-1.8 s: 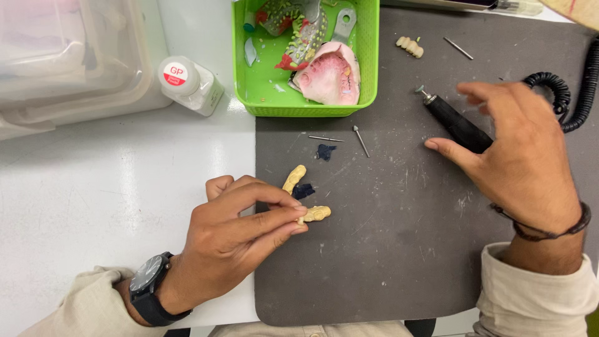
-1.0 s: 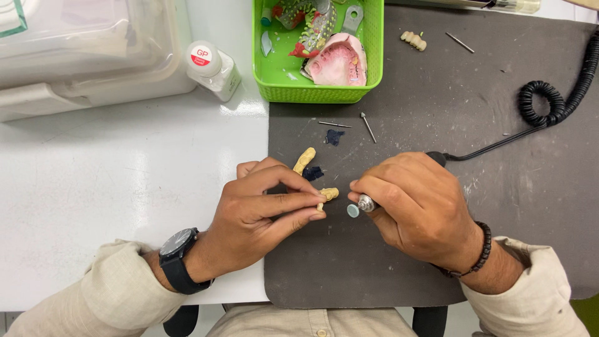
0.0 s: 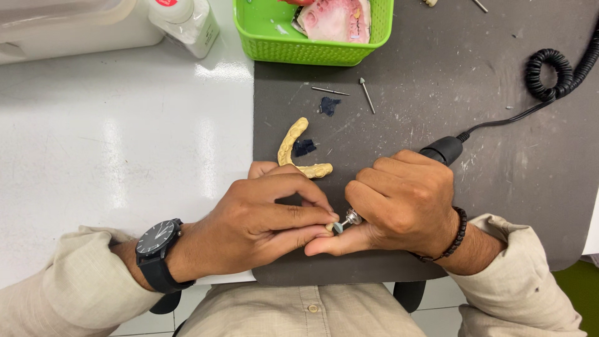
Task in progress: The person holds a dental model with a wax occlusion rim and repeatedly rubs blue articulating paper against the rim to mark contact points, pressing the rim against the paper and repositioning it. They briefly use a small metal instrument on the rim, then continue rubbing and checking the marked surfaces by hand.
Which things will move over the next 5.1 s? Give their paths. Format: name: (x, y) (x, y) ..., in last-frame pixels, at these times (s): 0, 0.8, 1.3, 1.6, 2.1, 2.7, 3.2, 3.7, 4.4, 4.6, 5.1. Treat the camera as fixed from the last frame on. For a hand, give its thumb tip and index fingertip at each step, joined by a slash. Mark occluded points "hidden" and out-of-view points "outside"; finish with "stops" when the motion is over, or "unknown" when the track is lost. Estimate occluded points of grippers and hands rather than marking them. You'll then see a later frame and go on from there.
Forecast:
black rotary handpiece: (404, 178) (404, 179) (403, 179) (404, 179) (402, 180) (402, 179) (436, 105) (452, 79) (474, 95) stops
small ivory tooth crown: (330, 227) (330, 226) (331, 226) (331, 226) (331, 225) (330, 222) (311, 190) (297, 168) hidden hidden hidden
left hand: (323, 241)/(329, 226) (322, 239)/(331, 224) (324, 239)/(333, 225) (324, 239)/(332, 224) (323, 237)/(333, 223) (322, 234)/(330, 222) (307, 205)/(311, 188) (291, 180)/(297, 168) stops
right hand: (307, 252)/(381, 213) (308, 253)/(381, 216) (309, 254)/(382, 217) (310, 254)/(383, 217) (309, 252)/(381, 217) (308, 248)/(379, 215) (405, 110)/(426, 109) (417, 86)/(436, 56) (311, 186)/(305, 163) stops

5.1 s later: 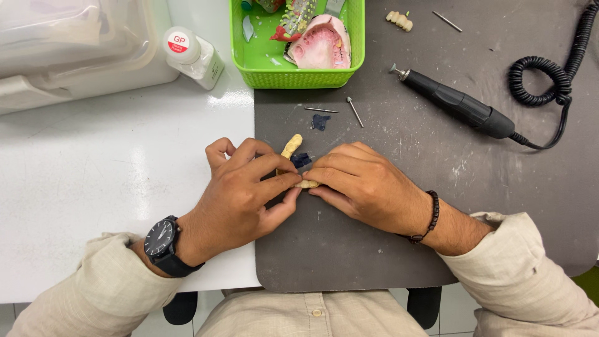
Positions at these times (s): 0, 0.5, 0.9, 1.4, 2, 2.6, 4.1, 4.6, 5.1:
yellow horseshoe-shaped dental model: (290, 169) (291, 168) (292, 168) (295, 166) (296, 164) (297, 163) (298, 168) (305, 146) (307, 147)
left hand: (294, 195)/(298, 183) (293, 196)/(297, 187) (292, 198)/(296, 190) (293, 196)/(305, 176) (296, 195)/(307, 169) (296, 195)/(307, 169) (287, 184)/(307, 158) (287, 188)/(294, 125) (287, 185)/(292, 129)
right hand: (314, 198)/(307, 177) (315, 199)/(309, 181) (314, 200)/(311, 182) (324, 194)/(320, 172) (315, 191)/(315, 179) (313, 192)/(310, 173) (323, 197)/(327, 181) (339, 156)/(347, 143) (335, 164)/(322, 147)

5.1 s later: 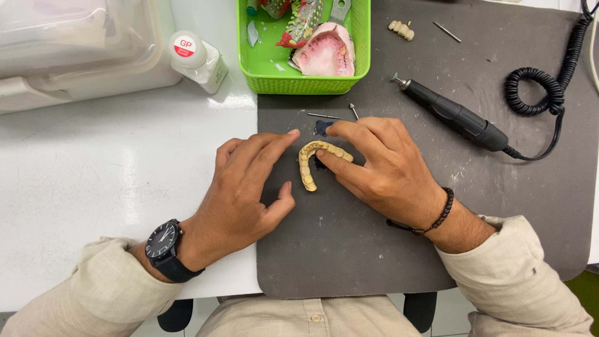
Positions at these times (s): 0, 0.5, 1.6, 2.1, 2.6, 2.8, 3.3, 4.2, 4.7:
yellow horseshoe-shaped dental model: (311, 153) (314, 153) (328, 191) (328, 195) (330, 199) (330, 199) (329, 200) (325, 204) (323, 199)
scrap of blue articulating paper: (319, 163) hidden (298, 153) stops
left hand: (286, 190)/(294, 134) (305, 201)/(304, 148) (287, 177)/(281, 120) (300, 202)/(306, 170) (303, 213)/(316, 191) (303, 212)/(317, 187) (306, 213)/(318, 187) (311, 226)/(312, 193) (292, 153)/(293, 140)
right hand: (335, 169)/(322, 152) (329, 186)/(330, 175) (324, 199)/(322, 175) (324, 201)/(322, 179) (323, 203)/(323, 187) (324, 205)/(325, 189) (325, 201)/(327, 189) (329, 215)/(328, 194) (321, 185)/(327, 174)

